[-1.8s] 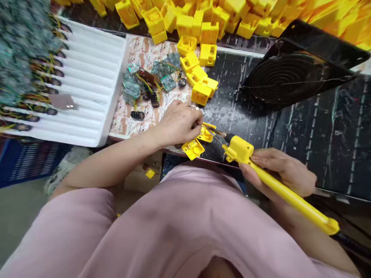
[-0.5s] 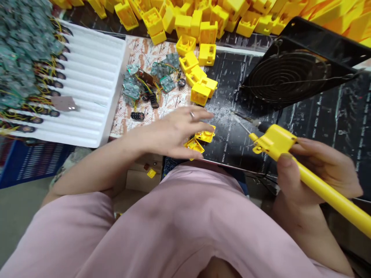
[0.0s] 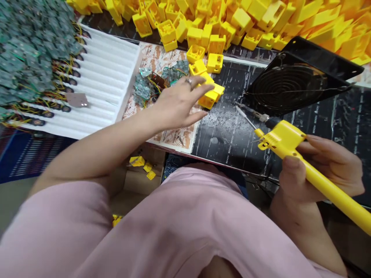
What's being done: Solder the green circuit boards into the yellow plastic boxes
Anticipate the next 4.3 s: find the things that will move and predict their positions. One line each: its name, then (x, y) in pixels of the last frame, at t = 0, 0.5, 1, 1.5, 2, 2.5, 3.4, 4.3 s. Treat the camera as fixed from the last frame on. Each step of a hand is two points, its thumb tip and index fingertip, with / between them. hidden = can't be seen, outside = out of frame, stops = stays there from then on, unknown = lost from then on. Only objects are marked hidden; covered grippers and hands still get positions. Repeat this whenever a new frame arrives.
yellow soldering gun: (288, 147) (261, 135) (243, 128) (247, 129) (250, 128) (239, 126) hidden (248, 165)
yellow plastic box: (208, 99) (226, 137) (227, 139) stops
yellow plastic box: (217, 90) (207, 132) (190, 117) (185, 129) (209, 137) stops
green circuit board with wires: hidden hidden hidden hidden hidden (174, 98) (182, 127) hidden
left hand: (202, 125)/(206, 100) (208, 137)/(220, 129) (188, 105)/(192, 99) (181, 141)/(186, 115) (195, 97)/(200, 84) (188, 88)/(187, 90) (184, 125)/(187, 126) (197, 136)/(196, 136)

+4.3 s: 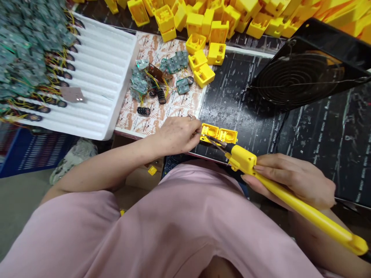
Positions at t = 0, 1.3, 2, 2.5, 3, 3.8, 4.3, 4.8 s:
yellow soldering gun: (248, 164) (264, 156) (246, 157) (264, 148) (279, 145) (254, 127) (255, 131) (246, 126)
yellow plastic box: (228, 137) (228, 137) (228, 137) (228, 137) (228, 137) (226, 139) (226, 139) (218, 136)
yellow plastic box: (209, 134) (209, 134) (209, 134) (209, 134) (209, 134) (209, 134) (209, 134) (201, 124)
green circuit board with wires: hidden hidden hidden hidden (183, 129) (183, 129) (196, 132) hidden
green circuit board with wires: (183, 86) (183, 86) (183, 86) (183, 86) (169, 60) hidden hidden hidden
left hand: (196, 133)/(196, 133) (198, 126)/(198, 126) (198, 127)/(199, 127) (199, 127)/(198, 129) (177, 63)/(164, 60) (192, 110)/(209, 109) (210, 120)/(209, 121) (196, 112)/(197, 115)
right hand: (244, 175)/(250, 175) (257, 164)/(279, 144) (243, 168)/(254, 169) (253, 156)/(274, 143) (271, 169)/(297, 135) (227, 149)/(232, 137) (228, 149)/(234, 139) (219, 148)/(225, 132)

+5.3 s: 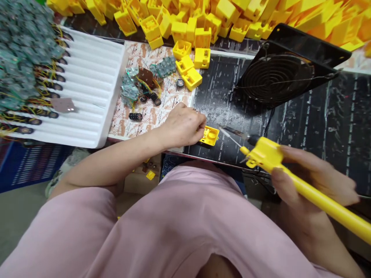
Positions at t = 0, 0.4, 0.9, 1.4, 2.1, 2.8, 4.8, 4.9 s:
yellow soldering gun: (271, 160) (246, 158) (260, 157) (260, 157) (245, 166) (245, 164) (277, 135) (265, 129)
yellow plastic box: (192, 79) (192, 79) (192, 79) (192, 79) (192, 79) (192, 79) (207, 129) (206, 130)
yellow plastic box: (185, 66) (185, 66) (185, 66) (185, 66) (185, 66) (185, 66) (197, 108) (195, 108)
left hand: (200, 129)/(198, 130) (201, 130)/(198, 130) (200, 129)/(197, 130) (199, 132)/(197, 135) (200, 135)/(194, 138) (200, 134)/(193, 137) (204, 140)/(204, 115) (195, 135)/(203, 111)
right hand: (264, 167)/(279, 150) (237, 164)/(250, 167) (255, 164)/(260, 167) (254, 164)/(270, 142) (243, 173)/(255, 176) (246, 176)/(256, 178) (255, 150)/(275, 127) (240, 148)/(241, 136)

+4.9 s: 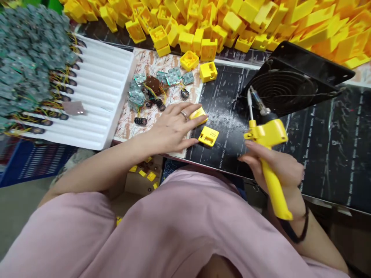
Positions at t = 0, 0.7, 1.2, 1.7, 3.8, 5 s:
yellow soldering gun: (267, 141) (229, 127) (228, 133) (233, 131) (249, 172) (246, 175)
yellow plastic box: (208, 137) (220, 153) (217, 146) stops
yellow plastic box: (198, 116) (182, 152) (189, 150) (199, 143) stops
left hand: (197, 141)/(206, 119) (185, 121)/(188, 119) (192, 156)/(199, 147) (199, 152)/(204, 137) (189, 139)/(187, 140) (193, 137)/(185, 141)
right hand: (241, 158)/(242, 147) (215, 151)/(217, 135) (217, 159)/(214, 143) (216, 150)/(214, 136) (241, 177)/(257, 161) (236, 176)/(246, 182)

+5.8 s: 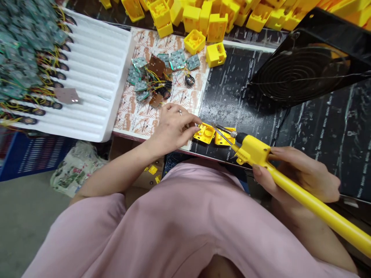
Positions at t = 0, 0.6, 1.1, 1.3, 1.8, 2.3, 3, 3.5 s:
yellow soldering gun: (259, 157) (242, 155) (277, 148) (281, 131) (248, 124) (233, 119) (232, 113) (249, 116)
yellow plastic box: (225, 137) (225, 137) (225, 137) (225, 137) (225, 136) (215, 132) (208, 127) (210, 125)
left hand: (198, 126)/(199, 125) (198, 124)/(194, 128) (199, 124)/(195, 128) (195, 115)/(191, 117) (160, 107)/(167, 97) unknown
right hand: (252, 162)/(269, 145) (233, 158)/(245, 163) (256, 160)/(286, 142) (255, 154)/(283, 135) (227, 148)/(227, 135) (217, 139)/(215, 125) (213, 138)/(211, 122) (225, 135)/(223, 123)

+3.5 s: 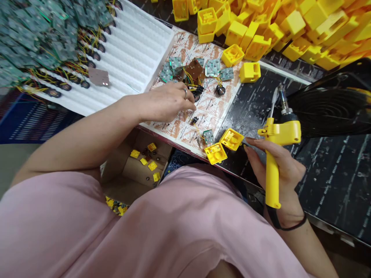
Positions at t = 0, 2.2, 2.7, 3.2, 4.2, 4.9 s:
yellow soldering gun: (279, 139) (277, 175) (267, 172) (282, 175) hidden (292, 165)
left hand: (179, 108)/(189, 111) (220, 134)/(215, 136) (221, 134)/(214, 135) (221, 133)/(214, 134) (221, 133)/(215, 134) (221, 135)/(227, 122)
right hand: (246, 150)/(253, 140) (271, 179)/(288, 167) (260, 180)/(273, 187) (269, 179)/(289, 187) unknown

